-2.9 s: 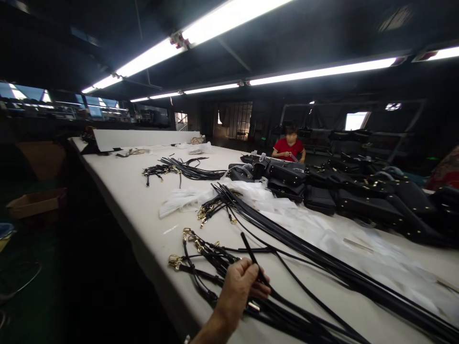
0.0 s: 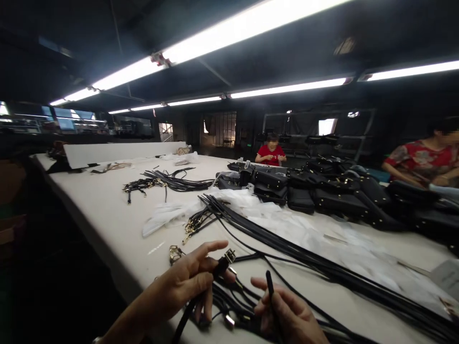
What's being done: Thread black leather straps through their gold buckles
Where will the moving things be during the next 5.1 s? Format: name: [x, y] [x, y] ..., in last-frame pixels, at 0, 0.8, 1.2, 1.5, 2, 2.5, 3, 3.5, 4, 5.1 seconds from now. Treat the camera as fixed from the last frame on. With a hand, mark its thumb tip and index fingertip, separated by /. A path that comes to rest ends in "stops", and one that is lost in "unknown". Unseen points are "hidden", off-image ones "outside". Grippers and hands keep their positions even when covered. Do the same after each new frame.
long black leather strap: [272, 296] [280, 338] outside outside outside outside outside outside outside outside
short black strap with gold buckle: [225, 260] [247, 320] [259, 333] [262, 336] [251, 318] [257, 333] outside outside outside outside
left hand: [217, 274]/[225, 246] [249, 327]/[260, 321] outside/[271, 327] outside/[273, 339] [260, 333]/[252, 306] outside/[260, 319] outside outside outside outside
right hand: [272, 297]/[260, 307] [282, 329]/outside [277, 336]/outside [278, 331]/outside outside [272, 341]/outside [272, 326]/[268, 339] [314, 320]/[287, 308] [379, 311]/[362, 297] outside

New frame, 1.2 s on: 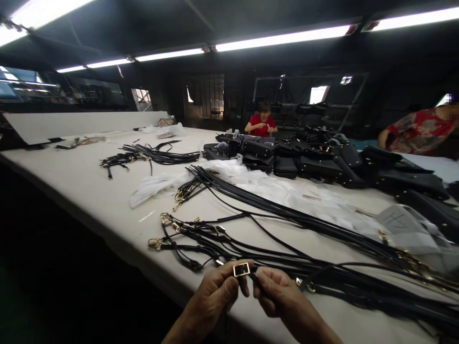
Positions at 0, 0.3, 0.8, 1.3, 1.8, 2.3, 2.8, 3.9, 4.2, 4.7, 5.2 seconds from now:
long black leather strap: [255, 278] [256, 276] [250, 290] [248, 280] [251, 284] [283, 285] [322, 297] [307, 292] [289, 341] [245, 308] [249, 283]
short black strap with gold buckle: [241, 269] [243, 271] [236, 260] [240, 269] [245, 284] [273, 297] [304, 339] [273, 297] [268, 295] [270, 295] [259, 294]
left hand: [239, 278]/[252, 264] [243, 287]/[253, 272] [242, 269]/[236, 252] [238, 281]/[243, 260] [248, 282]/[247, 282] [279, 296]/[276, 283] [300, 328]/outside [279, 296]/[277, 294] [271, 296]/[273, 288] [289, 327]/[279, 299] [269, 293]/[270, 292]
right hand: [256, 270]/[255, 297] [257, 266]/[256, 293] [255, 281]/[253, 306] [252, 273]/[245, 292] [252, 263]/[249, 272] [286, 255]/[265, 250] [337, 243]/[327, 235] [292, 290]/[293, 298] [282, 325]/[272, 314] [270, 282]/[268, 284] [244, 283]/[237, 280]

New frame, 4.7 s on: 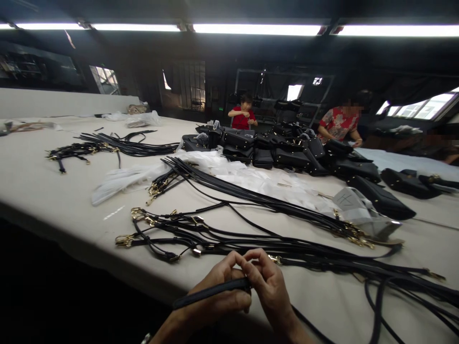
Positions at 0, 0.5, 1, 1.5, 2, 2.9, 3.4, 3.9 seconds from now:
long black leather strap: [219, 289] [221, 265] [234, 272] [233, 275] [227, 283] [230, 279] [235, 279] [248, 262]
short black strap with gold buckle: [242, 273] [233, 274] [223, 275] [228, 275] [221, 284] [219, 280] [222, 284] [237, 272]
left hand: [257, 297]/[251, 275] [242, 272]/[243, 271] [234, 283]/[231, 273] [231, 286]/[234, 273] [233, 294]/[233, 277] [217, 274]/[206, 285] [215, 276]/[204, 296] unknown
right hand: [243, 261]/[241, 264] [216, 266]/[210, 265] [239, 261]/[253, 277] [240, 267]/[253, 282] [230, 275]/[243, 286] [220, 284]/[222, 281] [226, 288]/[231, 280] [240, 277]/[243, 264]

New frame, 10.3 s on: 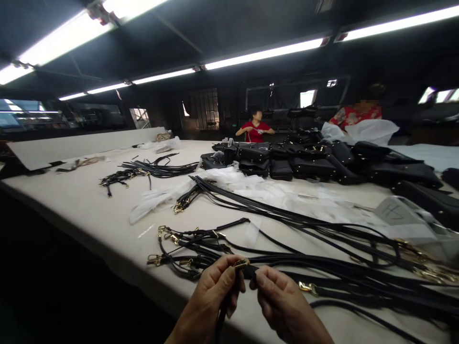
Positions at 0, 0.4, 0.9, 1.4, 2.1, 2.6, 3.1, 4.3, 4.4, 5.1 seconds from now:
long black leather strap: [252, 273] [269, 290] [263, 282] [287, 281] [297, 278] [301, 283] [260, 332] [266, 297] [269, 298] [263, 307]
short black strap with gold buckle: [241, 266] [258, 279] [252, 277] [267, 296] [273, 303] [277, 307] [268, 300] [246, 300] [253, 300] [257, 308]
left hand: [237, 266]/[246, 264] [256, 294]/[259, 272] [254, 279]/[254, 280] [273, 303]/[272, 285] [279, 304]/[284, 325] [275, 297]/[276, 288] [272, 295]/[269, 292] [263, 309]/[261, 298] [260, 311]/[258, 298] [261, 327]/[258, 304]
right hand: [256, 269]/[254, 288] [264, 269]/[263, 293] [263, 264]/[257, 284] [295, 241]/[272, 242] [287, 282]/[284, 287] [282, 288]/[279, 294] [281, 297]/[270, 293] [266, 279]/[287, 298] [271, 280]/[297, 299] [265, 304]/[276, 321]

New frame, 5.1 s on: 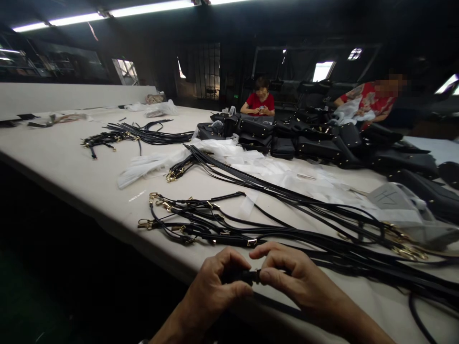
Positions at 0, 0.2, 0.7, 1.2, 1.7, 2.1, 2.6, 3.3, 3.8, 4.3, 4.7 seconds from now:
long black leather strap: [255, 276] [255, 282] [254, 285] [250, 284] [243, 288] [243, 294] [246, 278] [240, 278] [239, 276] [261, 275] [252, 275]
short black strap with gold buckle: [248, 277] [249, 282] [247, 285] [243, 284] [236, 291] [239, 288] [239, 280] [233, 279] [227, 278] [242, 279] [232, 280]
left hand: [251, 292]/[249, 272] [256, 293]/[251, 281] [253, 297]/[248, 284] [252, 293]/[245, 288] [235, 281]/[235, 288] [242, 295]/[236, 286] [238, 291]/[240, 284] [239, 284]/[237, 283] [223, 270]/[218, 286] [201, 276]/[211, 292] [195, 274]/[205, 282]
right hand: [258, 275]/[267, 290] [256, 274]/[270, 289] [259, 282]/[273, 295] [246, 285]/[258, 296] [243, 290]/[259, 299] [246, 296]/[256, 300] [246, 276]/[260, 287] [239, 275]/[250, 283] [228, 286]/[225, 280] [256, 283]/[254, 270] [249, 267]/[252, 285]

